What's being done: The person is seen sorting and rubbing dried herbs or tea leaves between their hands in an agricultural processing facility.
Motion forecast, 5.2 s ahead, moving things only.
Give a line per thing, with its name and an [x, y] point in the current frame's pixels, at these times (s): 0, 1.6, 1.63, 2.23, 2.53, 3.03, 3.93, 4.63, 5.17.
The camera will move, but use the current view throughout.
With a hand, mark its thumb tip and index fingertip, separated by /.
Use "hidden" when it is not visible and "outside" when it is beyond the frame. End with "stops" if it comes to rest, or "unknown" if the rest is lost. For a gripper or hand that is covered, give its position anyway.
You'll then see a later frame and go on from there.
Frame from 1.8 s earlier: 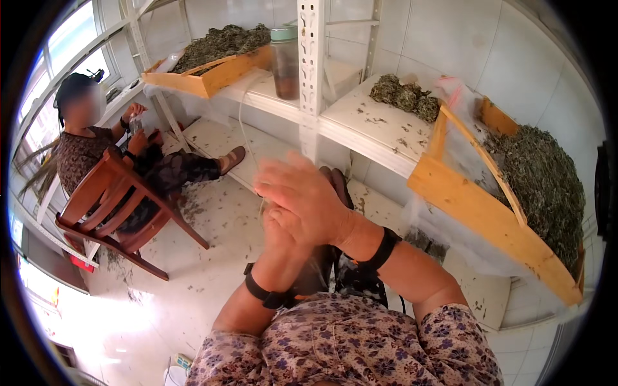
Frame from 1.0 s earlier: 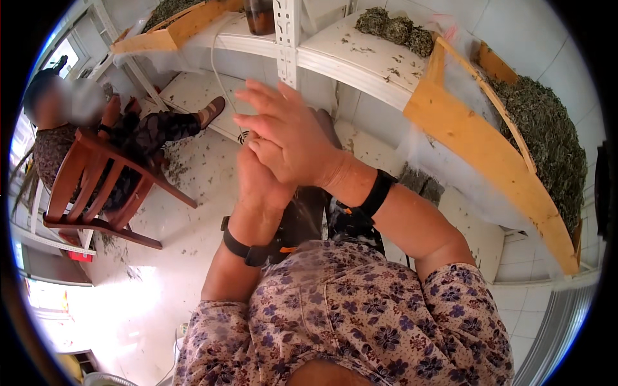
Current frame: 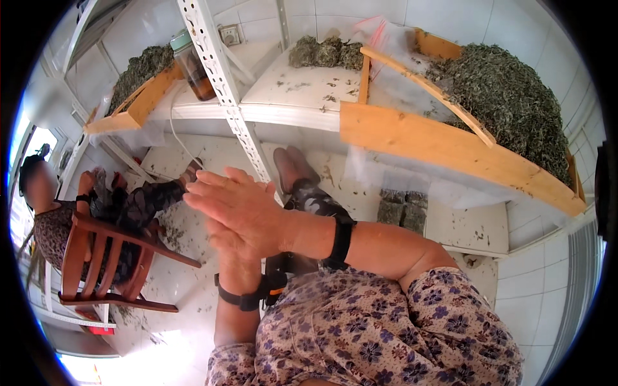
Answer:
ball of dried herbs: hidden [239, 188] [230, 197] [243, 165] [289, 90] [311, 84] [345, 76] [328, 70] hidden
left hand: [214, 198]/[234, 178] [234, 177]/[243, 166] [237, 178]/[244, 169] [231, 155]/[243, 148] [284, 71]/[283, 74] [343, 77]/[343, 80] [351, 93]/[330, 74] [332, 82]/[320, 69] [310, 87]/[295, 66]
right hand: [211, 241]/[193, 202] [226, 187]/[211, 150] [227, 185]/[213, 147] [233, 168]/[233, 127] [311, 224]/[300, 193] [362, 217]/[358, 201] [352, 226]/[345, 210] [352, 233]/[342, 218] [525, 245]/[516, 217]

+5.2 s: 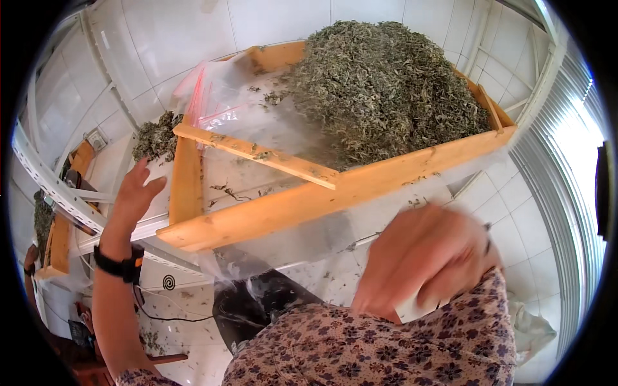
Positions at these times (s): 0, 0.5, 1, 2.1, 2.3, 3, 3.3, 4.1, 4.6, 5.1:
ball of dried herbs: hidden hidden hidden [369, 71] [365, 71] [362, 91] [350, 95] [339, 127] [307, 62] [263, 96]
left hand: [159, 184]/[142, 164] [188, 289]/[175, 262] [192, 296]/[188, 288] [230, 139]/[238, 122] [231, 142]/[236, 126] [220, 162]/[230, 144] [211, 169]/[222, 148] [200, 172]/[211, 153] [236, 76]/[245, 90] [248, 71]/[262, 66]
right hand: [412, 300]/[374, 292] [363, 150]/[343, 112] [367, 113]/[352, 106] [377, 59]/[368, 43] [380, 63]/[367, 46] [376, 70]/[367, 67] [364, 78]/[352, 78] [350, 119]/[334, 116] [314, 52]/[293, 41] [278, 100]/[249, 57]

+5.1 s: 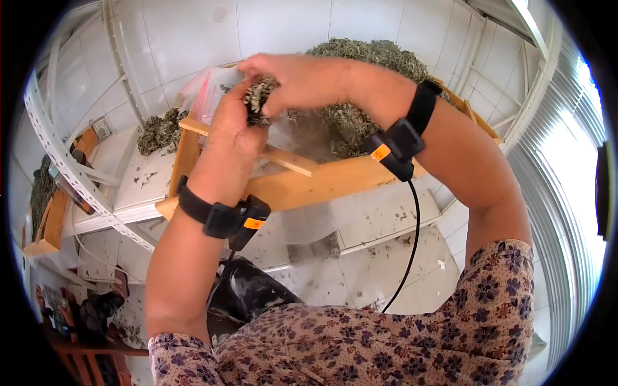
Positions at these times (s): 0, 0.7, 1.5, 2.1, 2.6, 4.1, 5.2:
ball of dried herbs: [259, 99] [233, 119] [227, 131] [238, 127] [265, 94] hidden [259, 117]
left hand: [248, 77]/[261, 73] [217, 99]/[227, 95] [210, 108]/[218, 107] [224, 105]/[232, 101] [244, 86]/[260, 81] [235, 66]/[268, 57] [245, 88]/[271, 75]
right hand: [272, 103]/[250, 65] [325, 157]/[307, 151] [361, 168]/[356, 164] [328, 118]/[320, 115] [270, 58]/[261, 55] [253, 81]/[240, 68] [254, 114]/[231, 92]

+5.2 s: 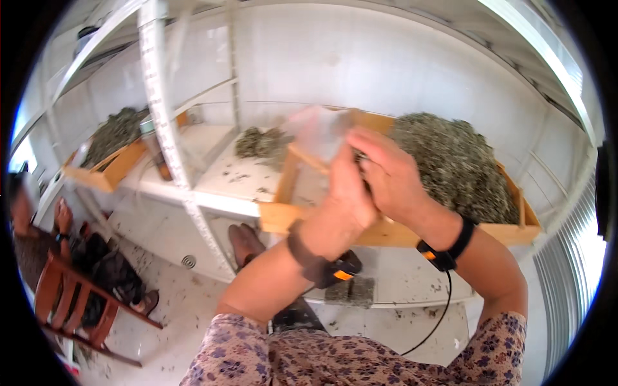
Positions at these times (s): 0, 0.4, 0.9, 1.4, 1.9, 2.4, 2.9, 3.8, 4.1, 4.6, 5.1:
ball of dried herbs: [361, 166] [324, 174] [272, 185] hidden hidden hidden hidden hidden hidden hidden hidden
left hand: [353, 139]/[374, 135] [314, 146]/[338, 144] [270, 156]/[297, 152] [299, 145]/[324, 138] [303, 143]/[322, 137] [301, 153]/[324, 146] [252, 210]/[272, 191] [223, 255]/[233, 240] [217, 255]/[230, 242] [221, 256]/[233, 245] [210, 256]/[223, 242]
right hand: [362, 164]/[350, 141] [319, 177]/[305, 154] [284, 175]/[271, 145] [300, 157]/[292, 123] [301, 168]/[301, 140] [299, 171]/[293, 144] [239, 230]/[210, 197] [211, 273]/[194, 263] [202, 290]/[188, 279] [204, 276]/[190, 257] [196, 276]/[177, 255]

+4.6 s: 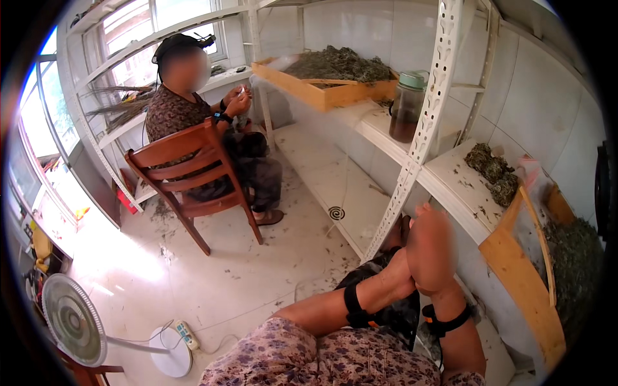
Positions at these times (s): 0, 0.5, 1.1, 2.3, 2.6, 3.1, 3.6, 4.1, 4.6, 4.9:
ball of dried herbs: hidden hidden hidden [415, 246] hidden hidden hidden hidden hidden [445, 223]
left hand: [423, 241]/[436, 239] [419, 236]/[436, 232] [412, 233]/[428, 229] [393, 217]/[412, 215] [393, 225]/[413, 219] [397, 221]/[414, 223] [388, 218]/[406, 220] [391, 225]/[406, 223] [389, 225]/[404, 220] [408, 204]/[411, 206]
right hand: [414, 253]/[412, 227] [411, 248]/[407, 217] [388, 260]/[392, 225] [388, 252]/[393, 217] [398, 236]/[395, 208] [398, 227]/[398, 209] [387, 227]/[393, 208] [391, 231]/[394, 205] [388, 227]/[398, 203] [421, 249]/[431, 217]

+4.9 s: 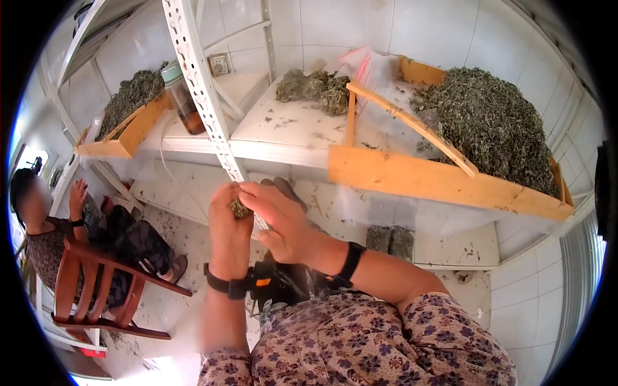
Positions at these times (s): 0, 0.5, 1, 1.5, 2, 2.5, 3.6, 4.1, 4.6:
ball of dried herbs: [240, 207] [295, 102] [309, 98] [320, 97] stops
clump of loose dried herbs: hidden hidden hidden hidden hidden hidden [462, 164] [452, 161] [482, 132]
left hand: [233, 191]/[237, 190] [283, 96]/[282, 93] [302, 99]/[292, 99] [311, 112]/[283, 101] [301, 118]/[291, 107] [263, 149]/[251, 132] [282, 228]/[281, 227] [280, 231]/[280, 228] [270, 234]/[272, 232]
right hand: [260, 234]/[248, 195] [336, 246]/[321, 229] [328, 257]/[317, 243] [326, 258]/[319, 244] [330, 260]/[322, 246] [488, 276]/[468, 262] [474, 169]/[461, 161] [468, 165]/[450, 150] [486, 143]/[475, 127]

